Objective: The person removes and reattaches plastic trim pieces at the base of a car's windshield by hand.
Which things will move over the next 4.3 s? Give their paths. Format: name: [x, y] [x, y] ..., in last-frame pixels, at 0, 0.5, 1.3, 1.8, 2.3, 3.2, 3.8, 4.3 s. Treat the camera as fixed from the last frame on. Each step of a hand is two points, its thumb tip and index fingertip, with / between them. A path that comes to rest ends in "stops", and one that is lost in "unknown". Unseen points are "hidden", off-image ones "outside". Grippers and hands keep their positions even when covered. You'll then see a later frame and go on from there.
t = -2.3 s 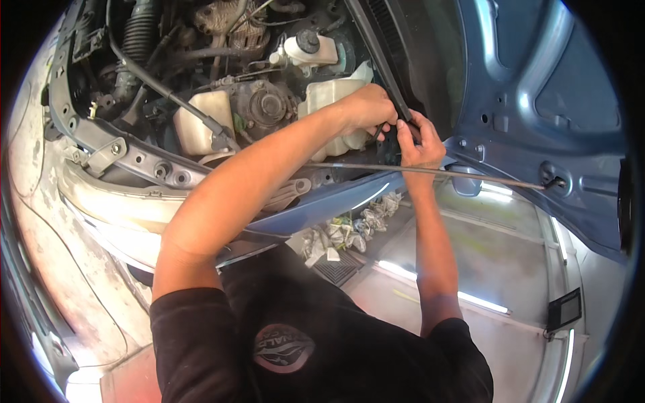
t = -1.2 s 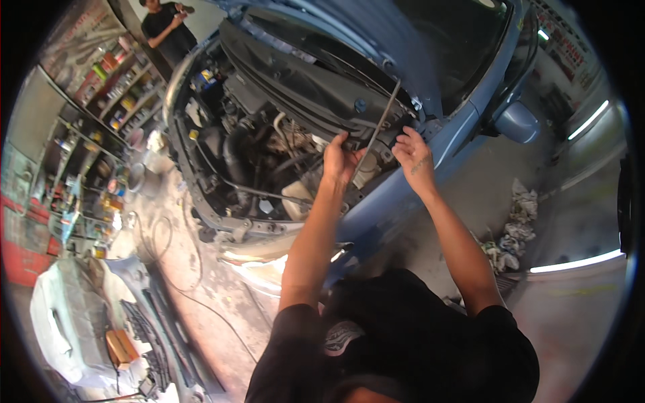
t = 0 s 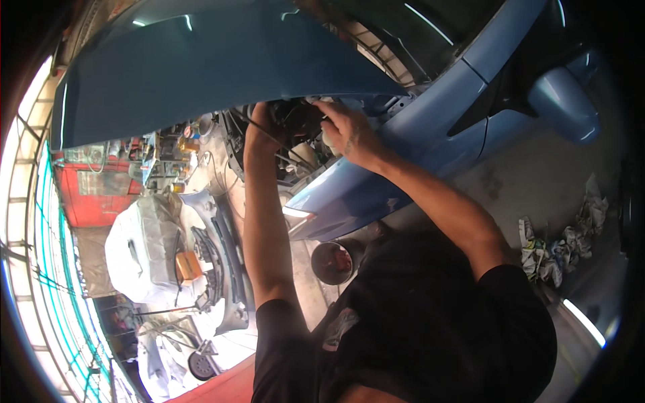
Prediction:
long black plastic cowl trim panel: [294, 116] [279, 143] hidden hidden hidden hidden hidden [307, 135]
left hand: [271, 88]/[294, 87] [250, 106]/[269, 101] [236, 139]/[252, 132] [234, 142]/[248, 135] [241, 154]/[253, 146] [250, 150]/[258, 143] [257, 145]/[262, 140] [285, 121]/[290, 117]
right hand: [326, 122]/[316, 102] [328, 121]/[322, 112] [315, 115]/[317, 111] [318, 112]/[318, 106] unknown

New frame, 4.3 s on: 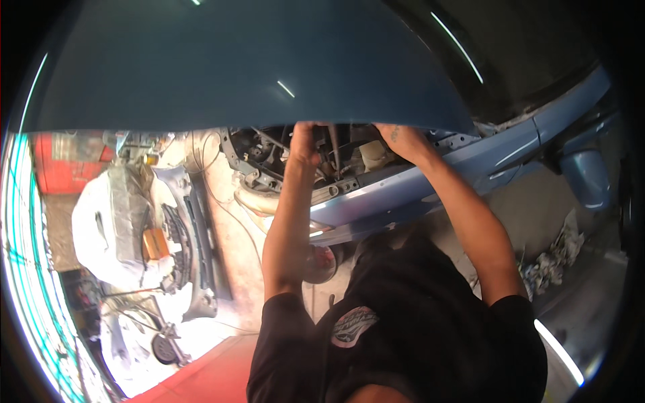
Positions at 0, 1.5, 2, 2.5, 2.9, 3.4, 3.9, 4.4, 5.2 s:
long black plastic cowl trim panel: [341, 136] [329, 93] [331, 92] [334, 91] [335, 90] [336, 89] [330, 90] [330, 92] [329, 96]
left hand: [316, 113]/[321, 109] [358, 125]/[347, 107] [360, 126]/[353, 121] [364, 125]/[355, 124] [363, 126]/[353, 118] [366, 126]/[356, 118] [361, 140]/[369, 125] [371, 141]/[369, 126] [365, 143]/[372, 130]
right hand: [376, 114]/[372, 104] [386, 125]/[380, 124] [385, 122]/[382, 121] [387, 120]/[390, 116] [394, 123]/[394, 125] [389, 120]/[389, 118] [384, 123]/[384, 120] [385, 122]/[382, 118] [392, 132]/[384, 128]

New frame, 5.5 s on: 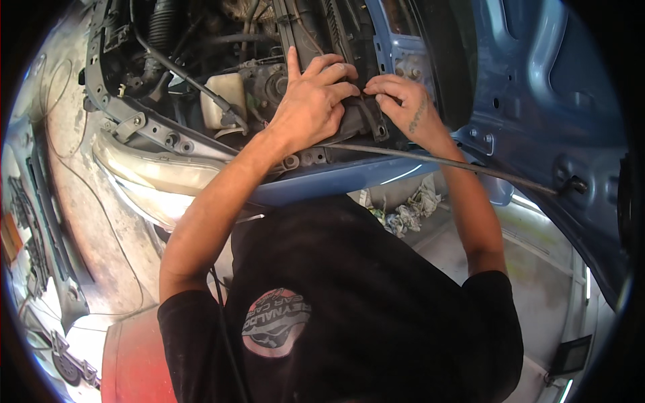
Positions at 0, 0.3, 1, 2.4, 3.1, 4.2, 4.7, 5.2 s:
long black plastic cowl trim panel: [317, 25] [317, 9] outside outside outside outside outside outside
left hand: [335, 105]/[354, 93] [302, 40]/[289, 16] outside outside outside outside outside outside
right hand: [383, 97]/[372, 90] [385, 109]/[382, 83] [400, 107]/[401, 81] [387, 133]/[400, 145] [380, 121]/[391, 132] [380, 126]/[386, 135] [383, 127]/[387, 137] [400, 131]/[406, 115]

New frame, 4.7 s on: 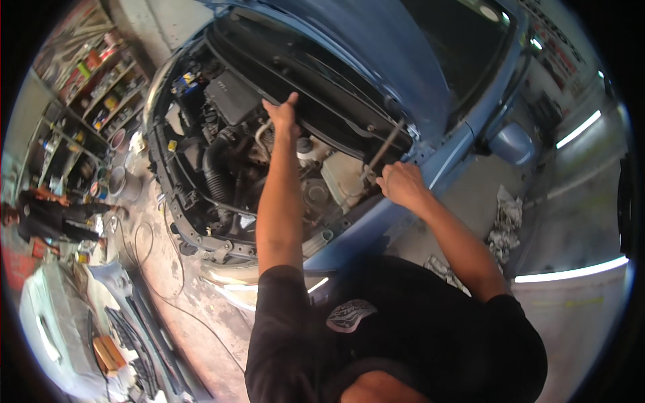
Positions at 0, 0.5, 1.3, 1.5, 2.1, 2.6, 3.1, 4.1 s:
long black plastic cowl trim panel: [302, 93] [301, 91] [370, 58] [382, 40] [381, 27] [377, 23] [368, 57] [344, 76]
left hand: [294, 94]/[272, 91] [291, 96]/[270, 94] [309, 200]/[310, 186] [281, 262]/[280, 241] [282, 276]/[270, 255] [277, 270]/[266, 252] [271, 237]/[265, 219] [333, 89]/[325, 65]
right hand: [380, 180]/[390, 185] [383, 174]/[378, 162] [364, 148]/[353, 122] [366, 144]/[361, 117] [372, 145]/[368, 121] [371, 144]/[374, 118] [364, 156]/[361, 121] [341, 81]/[339, 67]

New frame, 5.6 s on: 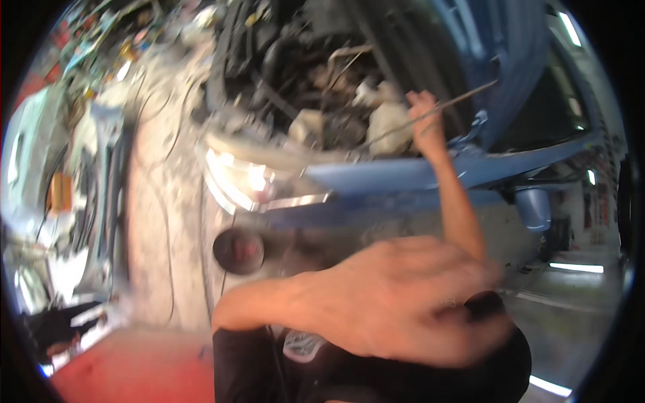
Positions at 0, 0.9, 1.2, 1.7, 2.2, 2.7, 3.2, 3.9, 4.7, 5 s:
long black plastic cowl trim panel: [403, 50] [432, 43] [432, 43] [432, 43] [432, 43] [432, 43] [427, 45] [409, 31] [398, 28] [407, 32]
left hand: [456, 323]/[493, 302] [193, 315]/[198, 298] [135, 275]/[138, 265] [121, 216]/[123, 214] [140, 140]/[143, 143] [152, 66]/[155, 67] [211, 10]/[215, 9] outside outside outside
right hand: [418, 112]/[417, 99] [431, 174]/[447, 169] [346, 204]/[366, 207] [338, 216]/[339, 218] [285, 62]/[304, 55] outside outside outside outside outside

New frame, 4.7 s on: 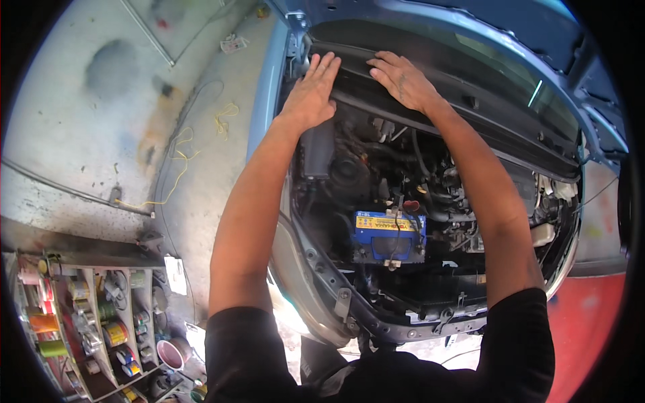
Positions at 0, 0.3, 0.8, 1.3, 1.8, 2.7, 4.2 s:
long black plastic cowl trim panel: [448, 106] [464, 102] [467, 111] [457, 110] [454, 117] [473, 121] [460, 115]
left hand: [334, 102]/[343, 62] [325, 148]/[336, 120] [324, 152]/[327, 145] [344, 134]/[348, 116] [388, 91]/[393, 75] [375, 87]/[374, 71] [391, 89]/[395, 76]
right hand: [376, 73]/[375, 60] [385, 64]/[382, 55] [364, 57]/[368, 54] [406, 69]/[412, 64] [529, 117]/[533, 116] [553, 119]/[554, 118] [494, 131]/[502, 119]

